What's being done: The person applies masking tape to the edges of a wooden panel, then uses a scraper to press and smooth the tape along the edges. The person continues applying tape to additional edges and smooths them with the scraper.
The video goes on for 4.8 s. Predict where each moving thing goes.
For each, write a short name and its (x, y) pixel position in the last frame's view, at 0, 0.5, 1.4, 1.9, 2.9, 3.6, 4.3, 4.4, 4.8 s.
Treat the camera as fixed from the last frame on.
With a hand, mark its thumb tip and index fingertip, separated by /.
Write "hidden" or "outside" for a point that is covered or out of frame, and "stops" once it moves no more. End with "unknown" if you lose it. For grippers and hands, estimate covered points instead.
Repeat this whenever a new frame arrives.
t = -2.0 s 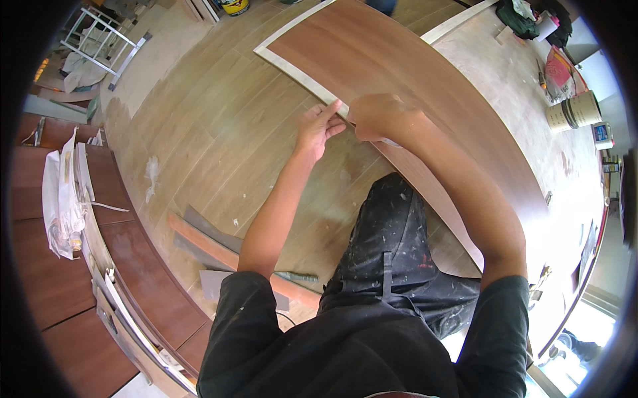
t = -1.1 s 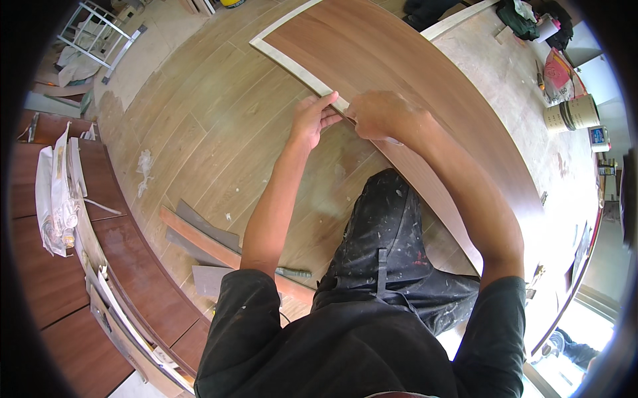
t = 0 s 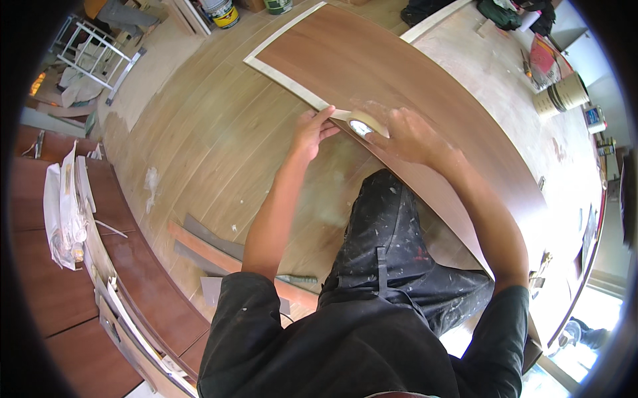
roll of masking tape: (366, 124) (416, 164) (396, 164) (395, 165) (406, 163) (396, 168) stops
left hand: (331, 106)/(331, 111) (326, 102)/(325, 104) (323, 103)/(322, 104) (323, 103)/(323, 104) (322, 101)/(321, 101) (331, 104)/(328, 104) (341, 115)/(327, 109) stops
right hand: (368, 130)/(357, 102) (411, 172)/(403, 151) (408, 180)/(411, 178) (410, 181)/(407, 177) (420, 171)/(412, 166) (410, 183)/(409, 181) stops

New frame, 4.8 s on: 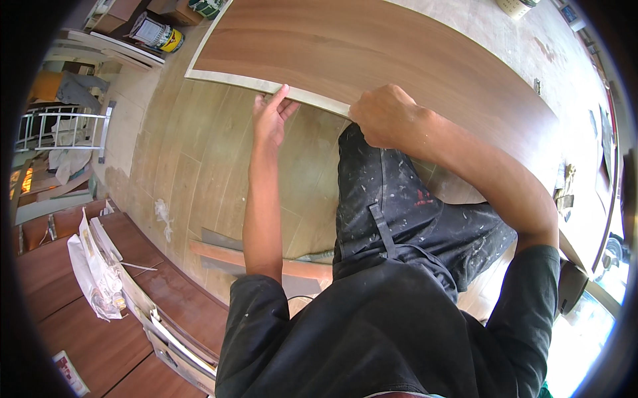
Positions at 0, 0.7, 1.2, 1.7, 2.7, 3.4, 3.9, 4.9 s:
left hand: (287, 86)/(274, 84) (286, 86)/(275, 85) (298, 92)/(284, 91) (316, 95)/(303, 95) (283, 85)/(283, 89) (300, 93)/(283, 93) stops

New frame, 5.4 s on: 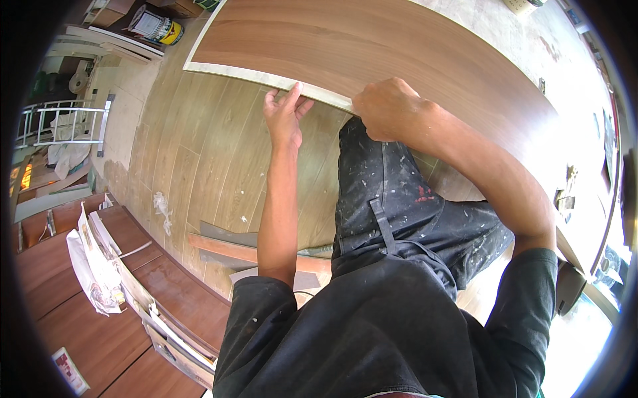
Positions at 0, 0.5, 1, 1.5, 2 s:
roll of masking tape: (359, 107) (358, 107) (387, 108) (447, 145) (430, 143)
left hand: (299, 85)/(281, 85) (318, 91)/(300, 89) (342, 97)/(335, 96) (341, 94)/(332, 93) (335, 95)/(329, 94)
right hand: (382, 123)/(380, 119) (380, 121)/(377, 116) (393, 113)/(390, 92) (448, 153)/(435, 131) (441, 146)/(432, 143)

